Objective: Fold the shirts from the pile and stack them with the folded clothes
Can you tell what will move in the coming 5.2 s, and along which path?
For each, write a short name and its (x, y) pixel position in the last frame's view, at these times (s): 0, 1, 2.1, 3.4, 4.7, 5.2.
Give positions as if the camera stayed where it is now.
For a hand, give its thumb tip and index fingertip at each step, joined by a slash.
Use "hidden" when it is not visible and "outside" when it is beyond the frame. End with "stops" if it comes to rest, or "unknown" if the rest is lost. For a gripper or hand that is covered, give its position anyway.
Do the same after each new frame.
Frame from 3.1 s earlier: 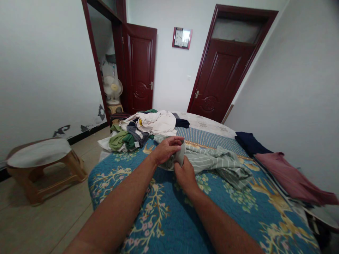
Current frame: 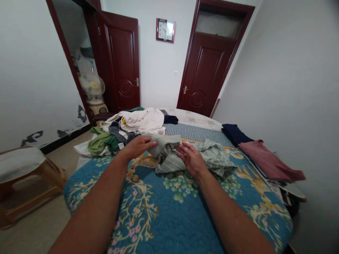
light green striped polo shirt: (195, 152) (181, 153) (179, 157) (171, 149) (174, 146) (173, 146)
right hand: (184, 148)/(183, 144) (205, 146)/(203, 149) (182, 157)/(180, 154) (210, 154)/(207, 152) (228, 149)/(225, 149) unknown

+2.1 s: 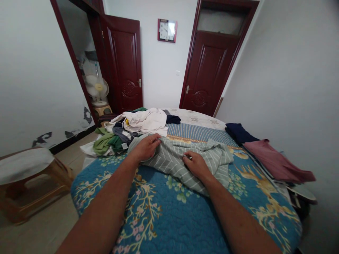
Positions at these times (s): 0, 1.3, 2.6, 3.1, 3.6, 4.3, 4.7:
light green striped polo shirt: (181, 157) (173, 149) (176, 145) (175, 146) (177, 146) (178, 145) (181, 145)
left hand: (162, 143)/(162, 145) (134, 137)/(132, 128) (128, 139)/(130, 132) (126, 130)/(125, 129) (133, 129)/(135, 126) (143, 133)/(142, 128) (146, 132)/(145, 129)
right hand: (184, 157)/(183, 154) (213, 154)/(210, 152) (232, 148)/(229, 148) unknown

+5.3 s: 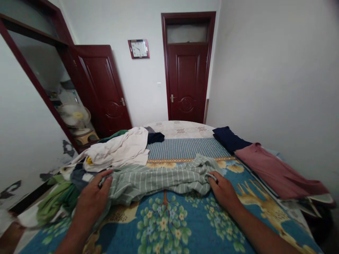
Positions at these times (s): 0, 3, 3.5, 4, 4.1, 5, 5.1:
light green striped polo shirt: (162, 180) (175, 201) (174, 202) (175, 192) (174, 194) (171, 194) (170, 194)
left hand: (110, 178)/(111, 173) (88, 240)/(94, 222) (110, 195)/(105, 200) (101, 196)/(102, 185) (103, 197)/(100, 182) (86, 229)/(93, 214) (83, 228)/(91, 214)

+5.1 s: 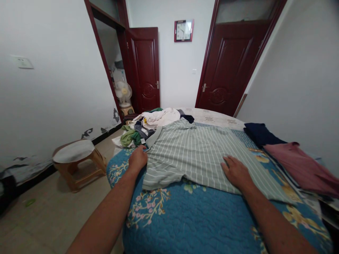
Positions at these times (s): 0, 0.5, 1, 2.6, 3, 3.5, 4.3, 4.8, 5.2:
left hand: (143, 153)/(146, 149) (162, 165)/(164, 160) (158, 183)/(155, 189) (153, 174)/(159, 169) (151, 176)/(153, 172) (153, 172)/(157, 170) (173, 148)/(173, 142) (170, 152)/(170, 145) (165, 141)/(165, 135)
right hand: (223, 164)/(223, 158) (221, 164)/(222, 156) (211, 170)/(209, 161) (250, 182)/(253, 174) (285, 206)/(274, 192) (287, 201)/(278, 194) (210, 155)/(208, 147) (229, 146)/(232, 142) (236, 143)/(239, 141)

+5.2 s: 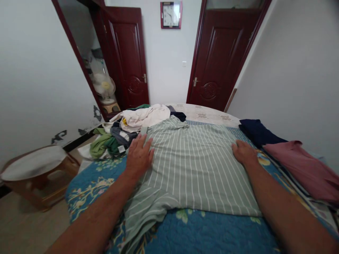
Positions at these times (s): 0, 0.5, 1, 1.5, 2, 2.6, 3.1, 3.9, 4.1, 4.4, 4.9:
light green striped polo shirt: (190, 162) (189, 165) (187, 162) (188, 160) (190, 160) (185, 155) (186, 155) (190, 158) stops
left hand: (151, 149)/(150, 140) (136, 146)/(133, 150) (140, 146)/(138, 141) (163, 160)/(163, 150) (164, 161)/(163, 150) (163, 159)/(162, 148) (167, 159)/(166, 148) (170, 141)/(165, 135) (168, 141)/(164, 135) (168, 149)/(166, 140) (183, 164)/(186, 154)
right hand: (233, 144)/(235, 141) (211, 148)/(208, 141) (211, 146)/(211, 141) (224, 141)/(226, 138) (189, 154)/(189, 145) (213, 154)/(218, 148) (249, 163)/(253, 159) (249, 165)/(252, 159) (249, 165)/(252, 159) (245, 165)/(247, 158) (200, 148)/(202, 142)

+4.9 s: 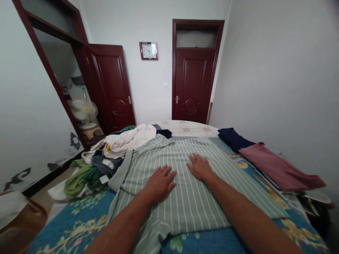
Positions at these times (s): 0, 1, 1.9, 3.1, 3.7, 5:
light green striped polo shirt: (181, 178) (182, 177) (182, 176) (180, 178) (183, 181) (179, 162)
left hand: (174, 184)/(176, 172) (172, 185)/(171, 170) (143, 198)/(141, 182) outside outside (134, 173)/(130, 164)
right hand: (188, 163)/(190, 156) (191, 173)/(193, 164) (244, 184)/(244, 175) (286, 220)/(275, 213) (281, 220)/(272, 209) unknown

